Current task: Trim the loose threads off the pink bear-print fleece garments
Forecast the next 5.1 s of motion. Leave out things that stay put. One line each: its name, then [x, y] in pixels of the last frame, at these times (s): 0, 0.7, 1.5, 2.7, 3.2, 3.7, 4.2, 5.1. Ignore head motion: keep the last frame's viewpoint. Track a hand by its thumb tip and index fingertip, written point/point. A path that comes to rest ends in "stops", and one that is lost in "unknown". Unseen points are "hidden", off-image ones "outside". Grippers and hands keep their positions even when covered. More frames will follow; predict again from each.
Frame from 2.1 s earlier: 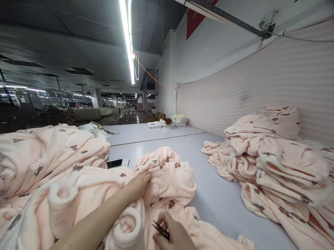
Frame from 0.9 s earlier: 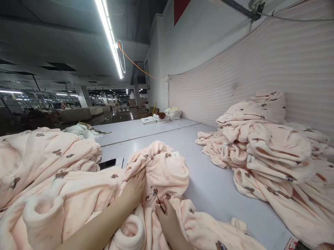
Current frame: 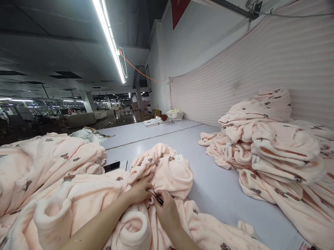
black thread snips: [158, 199] [163, 202] [163, 201] [204, 200] [199, 209] [192, 226] [191, 227] [197, 223]
pink bear-print fleece garment: [162, 183] [160, 182] [159, 182] [166, 189] stops
left hand: [149, 195]/[154, 195] [149, 195]/[153, 195] [149, 198]/[152, 199] [182, 228]/[179, 221] [171, 217]/[178, 211] [174, 221]/[178, 226] [172, 222]/[177, 222] [174, 215]/[176, 219]
right hand: [157, 198]/[155, 197] [162, 204]/[159, 198] [160, 200]/[158, 200] [194, 194]/[192, 191] [191, 204]/[190, 196] [187, 223]/[181, 218] [188, 226]/[180, 219] [187, 215]/[186, 214]

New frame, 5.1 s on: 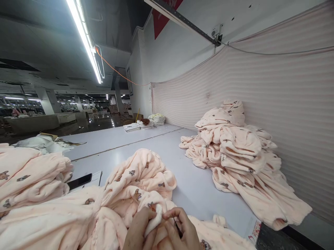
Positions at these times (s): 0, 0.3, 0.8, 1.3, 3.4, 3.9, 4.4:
black thread snips: [177, 226] [171, 226] [173, 226] hidden [153, 183] [181, 175] [189, 194]
pink bear-print fleece garment: [146, 196] [146, 196] [146, 197] [144, 196] [140, 194] [144, 188] [145, 194]
left hand: [155, 224]/[157, 227] [149, 228]/[156, 224] stops
right hand: [168, 220]/[167, 220] [167, 229]/[163, 218] [168, 224]/[164, 220] unknown

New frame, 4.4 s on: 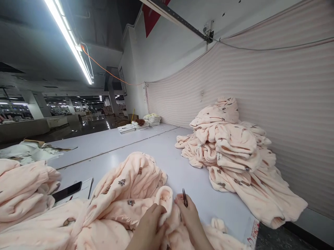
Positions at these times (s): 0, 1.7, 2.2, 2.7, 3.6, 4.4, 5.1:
black thread snips: [185, 199] [189, 195] [194, 223] outside outside [203, 245] outside
pink bear-print fleece garment: [137, 203] [144, 189] [137, 238] [143, 247] [152, 248] outside [152, 245]
right hand: [174, 197]/[175, 199] [184, 190]/[179, 187] [187, 221]/[179, 218] outside outside [195, 243]/[187, 241] outside

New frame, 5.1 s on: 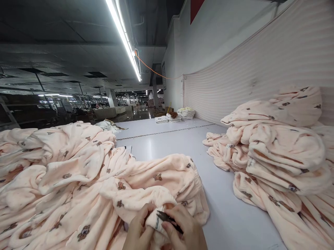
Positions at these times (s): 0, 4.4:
black thread snips: [169, 220] [198, 201]
pink bear-print fleece garment: [154, 194] [156, 184]
left hand: [155, 222]/[158, 217] [178, 185]/[185, 187]
right hand: [169, 223]/[164, 216] [191, 201]/[188, 189]

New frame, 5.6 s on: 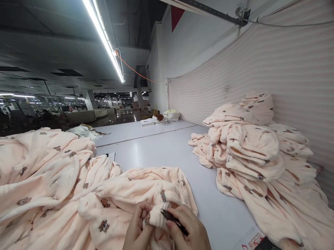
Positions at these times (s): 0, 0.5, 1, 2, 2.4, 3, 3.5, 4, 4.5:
black thread snips: [173, 220] [173, 224] [174, 214] [187, 192] [189, 188] [187, 199] [178, 214] [177, 215] [179, 225]
left hand: [155, 216]/[152, 216] [157, 221]/[156, 224] [148, 209]/[152, 204] unknown
right hand: [170, 225]/[165, 213] [171, 228]/[166, 215] [175, 214]/[168, 214] [184, 192]/[185, 191] [184, 188]/[184, 186] [180, 199]/[179, 190] [174, 216]/[170, 208] [171, 213]/[168, 207] [172, 222]/[171, 219]

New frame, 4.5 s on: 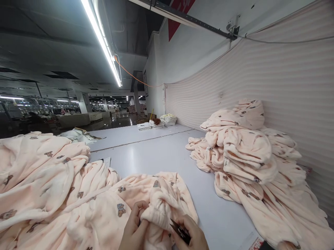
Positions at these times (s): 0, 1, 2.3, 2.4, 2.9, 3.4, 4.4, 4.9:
black thread snips: [180, 231] [165, 226] [165, 230] [173, 228] [180, 205] [169, 225] [173, 230] [169, 231]
pink bear-print fleece garment: [141, 207] [140, 207] [139, 212] [140, 212] [141, 215] stops
left hand: [150, 212]/[149, 209] [154, 220]/[151, 212] [145, 221]/[144, 208] [147, 221]/[142, 212] unknown
right hand: [173, 228]/[172, 225] [167, 229]/[163, 216] [162, 232]/[159, 226] [167, 226]/[167, 219] [175, 203]/[177, 203] [166, 223]/[162, 218] [171, 227]/[165, 221] [165, 233]/[162, 226]

